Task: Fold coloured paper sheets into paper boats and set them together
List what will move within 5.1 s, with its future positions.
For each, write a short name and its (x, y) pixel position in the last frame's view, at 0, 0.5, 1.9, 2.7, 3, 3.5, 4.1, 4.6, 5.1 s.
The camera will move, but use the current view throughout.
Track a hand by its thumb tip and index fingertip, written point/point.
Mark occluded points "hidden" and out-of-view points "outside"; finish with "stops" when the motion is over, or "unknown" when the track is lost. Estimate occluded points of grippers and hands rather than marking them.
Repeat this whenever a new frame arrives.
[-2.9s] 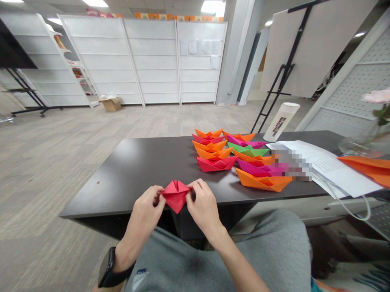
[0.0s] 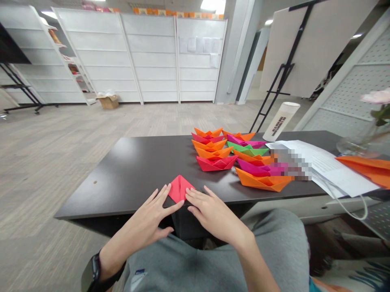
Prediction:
red paper boat: (179, 189) (177, 197) (179, 216) (179, 217) (177, 212) (175, 210) (176, 205) (171, 192) (172, 187)
left hand: (167, 225)/(184, 203) (170, 199)/(171, 188) (167, 204)/(167, 201) (165, 205)/(163, 200) (160, 200)/(159, 202) (160, 198)/(158, 197) (161, 196)/(161, 193) (152, 191)/(147, 188) (149, 189)/(141, 187)
right hand: (189, 209)/(180, 198) (190, 204)/(186, 207) (192, 200)/(188, 207) (193, 196)/(188, 202) (193, 192)/(192, 191) (192, 196)/(186, 198) (192, 191)/(191, 193) (191, 189)/(194, 176) (193, 186)/(196, 187)

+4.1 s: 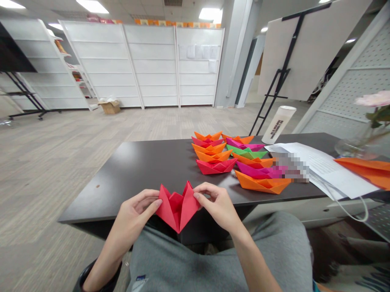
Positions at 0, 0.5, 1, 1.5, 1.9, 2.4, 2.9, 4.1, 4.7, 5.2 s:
red paper boat: (177, 208) (173, 195) (174, 190) (173, 188) (172, 191) (178, 189) (176, 191) (173, 187) (168, 186) (201, 185)
left hand: (162, 199)/(162, 196) (154, 194)/(149, 191) (151, 192)/(143, 190) (152, 190)/(137, 192) (160, 194)/(147, 185) (166, 196)/(161, 189) (165, 192)/(163, 190) (154, 186)/(158, 188) (153, 184)/(154, 187) (191, 185)/(187, 180)
right hand: (193, 193)/(192, 195) (191, 191)/(194, 179) (193, 188)/(196, 190) (195, 186)/(202, 191) (186, 194)/(190, 186) (185, 192)/(186, 190) (186, 190)/(183, 189) (194, 182)/(188, 189) (195, 187)/(193, 173) (222, 190)/(222, 182)

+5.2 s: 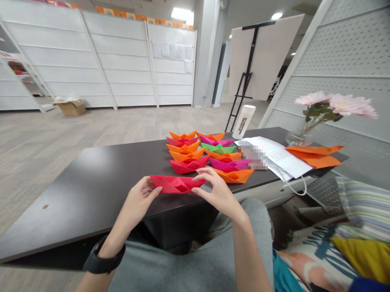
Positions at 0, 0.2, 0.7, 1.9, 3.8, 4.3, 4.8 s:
red paper boat: (177, 185) (183, 187) (193, 179) (195, 181) (176, 191) stops
red paper boat: (182, 142) (182, 142) (182, 142) (182, 142) (147, 144) (132, 144) (112, 145)
orange paper boat: (183, 148) (183, 148) (183, 148) (183, 148) (159, 157) (137, 159) (107, 162)
orange paper boat: (186, 156) (186, 156) (186, 156) (193, 152) (152, 166) (132, 171) (104, 176)
red paper boat: (189, 165) (189, 165) (189, 165) (195, 164) (167, 171) (134, 181) (134, 181)
magenta paper boat: (216, 142) (216, 142) (216, 142) (216, 142) (178, 144) (155, 145) (153, 140)
green paper boat: (218, 149) (218, 149) (218, 149) (218, 149) (180, 154) (156, 157) (155, 150)
orange paper boat: (223, 156) (223, 156) (223, 156) (221, 155) (197, 159) (176, 161) (171, 150)
magenta paper boat: (229, 165) (229, 165) (229, 165) (224, 163) (200, 167) (177, 172) (173, 158)
orange paper boat: (233, 176) (233, 176) (233, 176) (226, 175) (196, 177) (168, 184) (168, 184)
left hand: (163, 186)/(159, 182) (169, 188)/(165, 184) (172, 184)/(158, 169) (189, 184)/(199, 156) (167, 156)/(165, 151) unknown
right hand: (193, 187)/(193, 180) (190, 188)/(188, 182) (199, 180)/(195, 180) (232, 183)/(221, 154) (181, 146)/(186, 145) (155, 148)/(165, 147) (172, 164)/(168, 149)

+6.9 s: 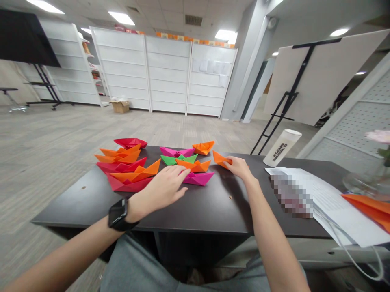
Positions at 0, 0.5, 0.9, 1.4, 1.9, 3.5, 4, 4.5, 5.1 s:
orange paper boat: (204, 148) (204, 148) (204, 148) (204, 148) (201, 148) (152, 152) stops
orange paper boat: (226, 161) (229, 162) (231, 162) (238, 160) (228, 158) (228, 158) (235, 172) (231, 177) (217, 173)
green paper boat: (177, 160) (177, 160) (178, 156) (175, 157) (170, 154) (167, 154) (179, 155) stops
orange paper boat: (194, 165) (198, 163) (192, 162) (195, 162) (188, 157) (188, 155) (189, 162) (184, 161) (184, 161)
magenta paper boat: (197, 178) (197, 174) (187, 172) (190, 172) (178, 169) (175, 166) (180, 172) (177, 168) (177, 168)
left hand: (185, 189)/(189, 172) (189, 180)/(189, 171) (178, 176)/(177, 171) (194, 180)/(192, 155) (198, 175)/(194, 163) (195, 173)/(194, 160) (180, 175)/(182, 168) (213, 187)/(214, 172) (209, 180)/(204, 176)
right hand: (225, 162)/(224, 161) (227, 162)/(227, 161) (228, 162)/(227, 162) (226, 159)/(229, 165) (200, 154)/(201, 150) (219, 144)/(212, 136) (236, 173)/(231, 166) (212, 182)/(208, 172) (220, 178)/(219, 177)

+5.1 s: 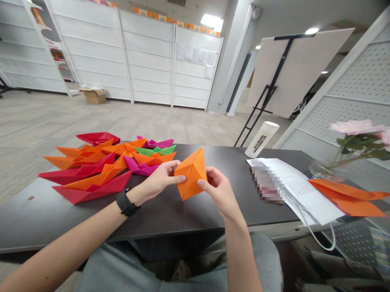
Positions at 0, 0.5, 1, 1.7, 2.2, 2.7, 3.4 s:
orange paper boat: (191, 174) (185, 189) (191, 172) (192, 185) (193, 168) (210, 189) (224, 185)
left hand: (188, 178)/(184, 174) (170, 184)/(187, 178) (174, 170)/(173, 155) (178, 187)/(192, 166) (185, 189)/(187, 177) (188, 206)/(193, 191) (181, 173)/(180, 163)
right hand: (200, 175)/(199, 174) (198, 178)/(195, 168) (205, 176)/(202, 172) (211, 175)/(206, 168) (214, 166)/(213, 169) unknown

